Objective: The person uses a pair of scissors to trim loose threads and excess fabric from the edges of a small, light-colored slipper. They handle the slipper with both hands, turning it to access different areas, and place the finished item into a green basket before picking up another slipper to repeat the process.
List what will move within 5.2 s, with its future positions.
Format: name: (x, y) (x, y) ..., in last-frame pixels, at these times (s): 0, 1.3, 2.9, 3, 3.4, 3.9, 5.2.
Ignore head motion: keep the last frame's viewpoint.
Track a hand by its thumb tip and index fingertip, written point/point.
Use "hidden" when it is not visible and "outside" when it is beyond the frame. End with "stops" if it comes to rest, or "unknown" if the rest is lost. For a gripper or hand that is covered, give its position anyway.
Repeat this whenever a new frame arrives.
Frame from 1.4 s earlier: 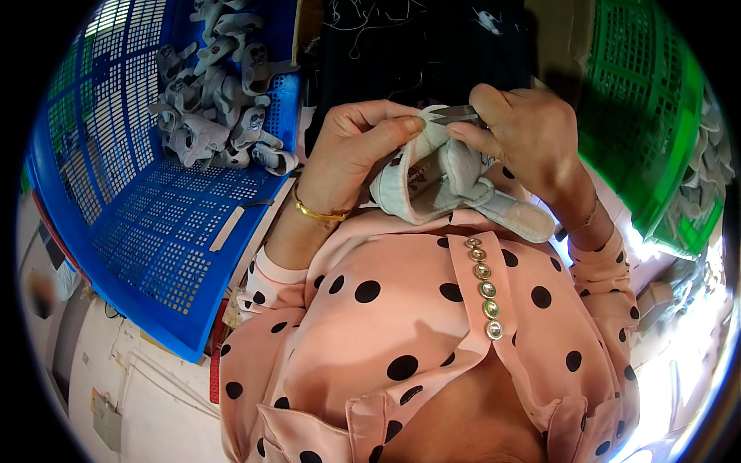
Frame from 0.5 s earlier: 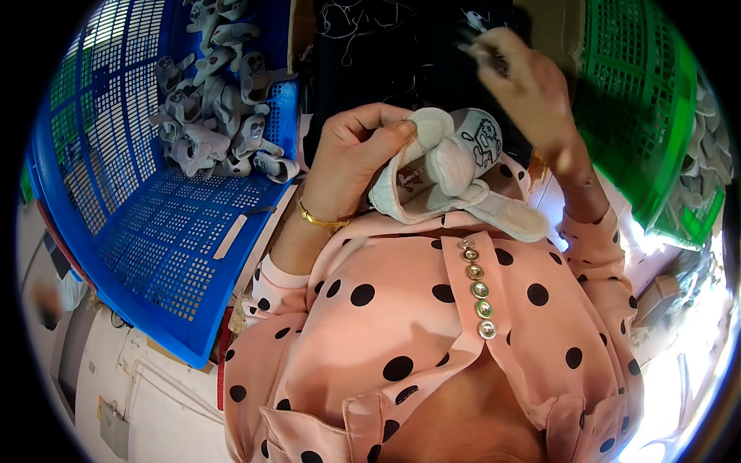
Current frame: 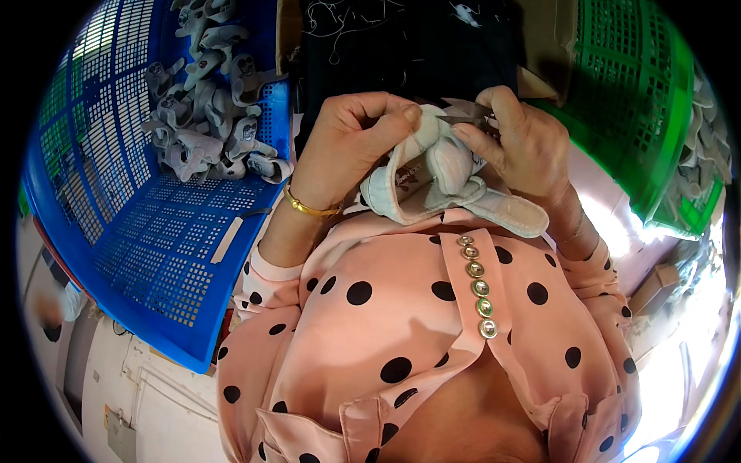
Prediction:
small light-colored slipper with strap: (434, 170) (434, 172) (448, 71) (447, 82) (392, 61) (406, 28) (484, 109)
small metal thread scissors: (477, 116) (460, 111) (525, 134) (527, 133) (533, 111) (547, 37) (524, 93)
left hand: (418, 113)/(428, 115) (398, 116)/(418, 118) (467, 114)/(466, 79) (473, 123)/(473, 85) (445, 114)/(440, 92) (420, 111)/(431, 79) (478, 59)/(478, 68)
right hand: (453, 128)/(490, 111) (447, 127)/(488, 115) (491, 118)/(505, 99) (493, 119)/(505, 96) (487, 119)/(490, 65) (511, 29)/(500, 20) (490, 105)/(488, 80)

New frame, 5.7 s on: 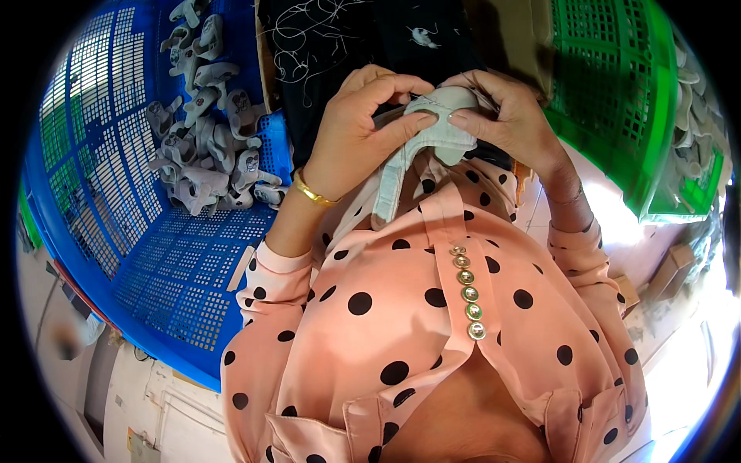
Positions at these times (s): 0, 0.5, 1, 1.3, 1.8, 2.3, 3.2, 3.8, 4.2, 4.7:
small light-colored slipper with strap: (434, 127) (435, 128) (427, 127) (424, 124) (441, 126) (445, 133) (437, 120) (425, 157) (405, 136) (406, 139)
small metal thread scissors: (484, 102) (483, 101) (487, 102) (486, 101) (484, 101) (479, 101) (484, 71) (464, 86) (441, 55) (431, 76)
left hand: (428, 121)/(429, 87) (424, 101)/(416, 98) (402, 116)/(410, 103) (400, 91)/(405, 89) (440, 101)/(408, 98) (451, 81)/(432, 115) (399, 153)/(408, 124) (390, 135)/(394, 115) (381, 76)/(390, 95) (378, 75)/(385, 96)
right hand: (452, 120)/(444, 91) (446, 119)/(444, 92) (456, 117)/(444, 93) (457, 115)/(445, 92) (453, 116)/(452, 90) (467, 116)/(505, 111) (471, 78)/(489, 74) (413, 93)/(419, 75) (412, 75)/(440, 55) (420, 93)/(465, 81)

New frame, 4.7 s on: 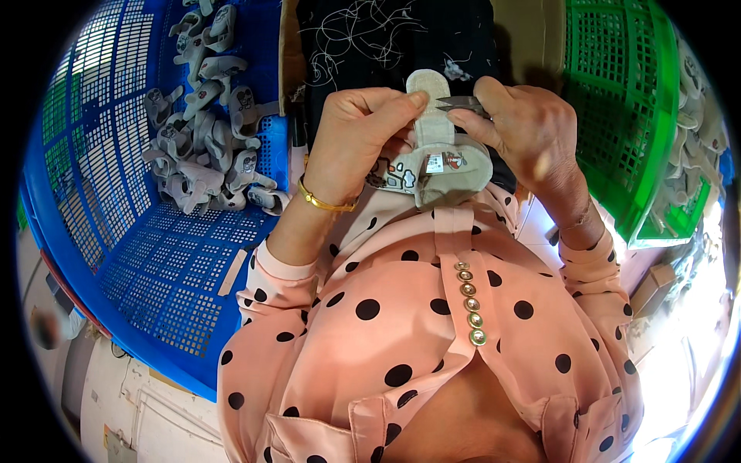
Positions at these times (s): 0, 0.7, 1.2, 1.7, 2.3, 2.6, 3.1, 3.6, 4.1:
small light-colored slipper with strap: (438, 162) (423, 164) (436, 159) (451, 156) (474, 128) (441, 174) (448, 158) (440, 156) (447, 161)
small metal thread scissors: (465, 104) (456, 124) (484, 74) (495, 74) (520, 86) (472, 91) (489, 107) (506, 85) (490, 82)
left hand: (420, 97)/(421, 117) (400, 100)/(407, 112) (411, 99)/(419, 113) (425, 131)/(425, 124) (440, 147)/(440, 137) (441, 128)/(442, 122) (438, 106)/(447, 104) (424, 103)/(436, 106) (450, 117)/(438, 89)
right hand: (452, 118)/(496, 114) (437, 139)/(452, 127) (473, 73)/(478, 69) (458, 80)/(446, 90) (474, 107)/(444, 100) (452, 98)/(446, 87) (481, 120)/(523, 120) (484, 104)/(508, 98) (467, 84)/(468, 100)

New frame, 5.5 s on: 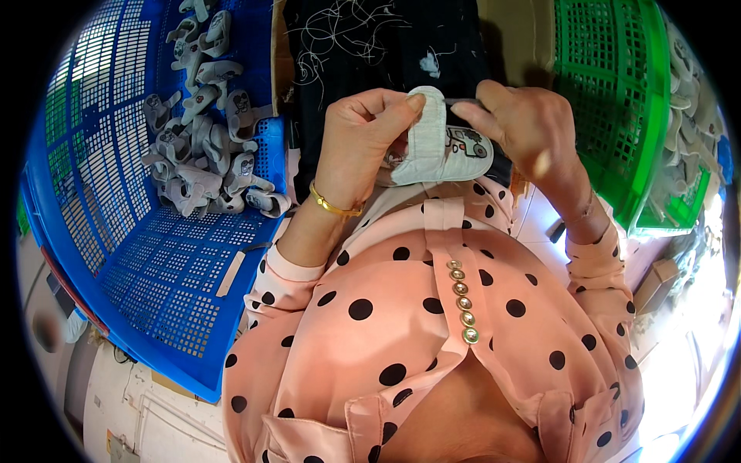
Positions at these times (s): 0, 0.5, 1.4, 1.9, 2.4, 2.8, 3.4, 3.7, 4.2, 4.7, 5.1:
small light-colored slipper with strap: (438, 148) (435, 151) (422, 137) (421, 132) (434, 141) (432, 137) (427, 129) (423, 85) (418, 90) (420, 83) (408, 82)
small metal thread scissors: (465, 102) (508, 65) (433, 117) (440, 91) (446, 95) (447, 93) (451, 79) (512, 82) (523, 75) (530, 91) (524, 122)
left hand: (417, 98)/(423, 109) (422, 102)/(426, 117) (393, 120)/(387, 117) (370, 111)/(371, 108) (414, 149)/(410, 129) (413, 161)/(408, 151) (415, 139)/(401, 125) (411, 137)/(411, 119) (408, 149)/(408, 144) (340, 100)/(325, 79) (379, 108)/(372, 67)
right hand: (463, 110)/(501, 110) (474, 74)/(496, 66) (426, 130)/(468, 118) (422, 111)/(454, 102) (422, 106)/(426, 120) (420, 105)/(425, 116) (427, 86)/(440, 106) (479, 77)/(486, 82) (497, 77)/(478, 70) (500, 81)/(483, 82) (488, 112)/(491, 95)

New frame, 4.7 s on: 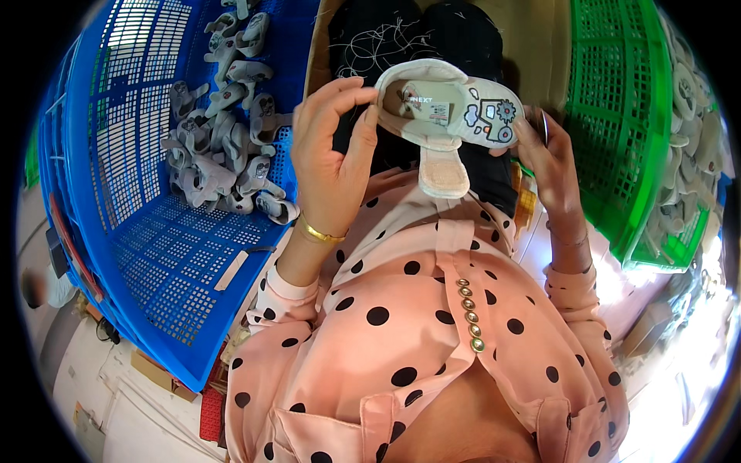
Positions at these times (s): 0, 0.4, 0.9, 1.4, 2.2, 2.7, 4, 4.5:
small light-colored slipper with strap: (447, 110) (437, 108) (426, 164) (441, 177) (434, 179) (448, 180) (440, 184) (450, 190)
small metal thread scissors: (542, 127) (534, 154) (473, 123) (490, 137) (485, 133) (494, 133) (483, 141) (482, 135)
left hand: (376, 115)/(366, 93) (409, 128)/(406, 90) (399, 139)/(419, 130) (443, 144)/(454, 134) (440, 152)/(440, 143) (461, 146)/(459, 135) (445, 149)/(443, 144) (452, 148)/(451, 148)
right hand: (516, 116)/(501, 116) (503, 143)/(507, 128) (462, 135)/(474, 113) (485, 144)/(489, 152) (480, 145)/(483, 147) (485, 143)/(488, 143) (491, 148)/(512, 139) (520, 153)/(521, 145)

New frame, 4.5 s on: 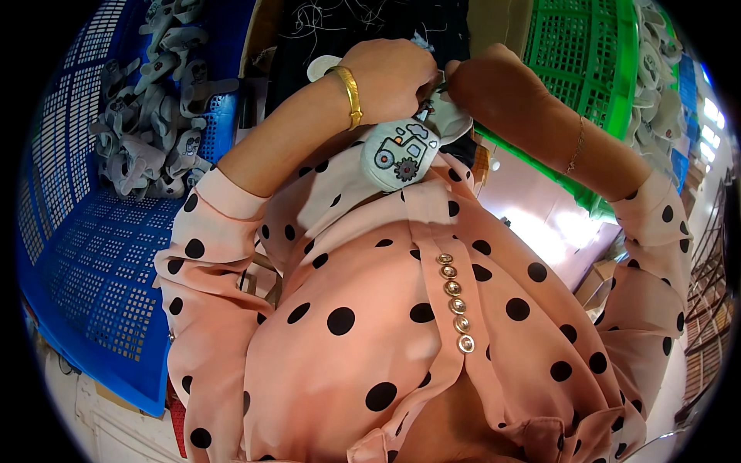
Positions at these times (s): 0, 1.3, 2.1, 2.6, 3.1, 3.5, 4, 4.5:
small light-colored slipper with strap: (411, 139) (416, 121) (425, 107) (428, 97) (418, 99) (434, 101) (440, 103) (428, 101)
small metal thread scissors: (442, 84) (478, 102) (462, 107) (464, 104) (468, 115) (464, 130) (457, 132) (457, 119)
left hand: (414, 94)/(412, 94) outside (397, 137)/(410, 120) (405, 131)/(418, 109) (392, 152)/(408, 139) (412, 156)/(426, 145) (411, 158)/(420, 151) (401, 152)/(417, 142)
right hand: (484, 103)/(486, 95) (474, 117)/(466, 131) (446, 116)/(443, 110) (447, 116)/(443, 107) (454, 126)/(454, 117) (455, 146)/(495, 144) (455, 148)/(480, 153) (448, 135)/(482, 136)

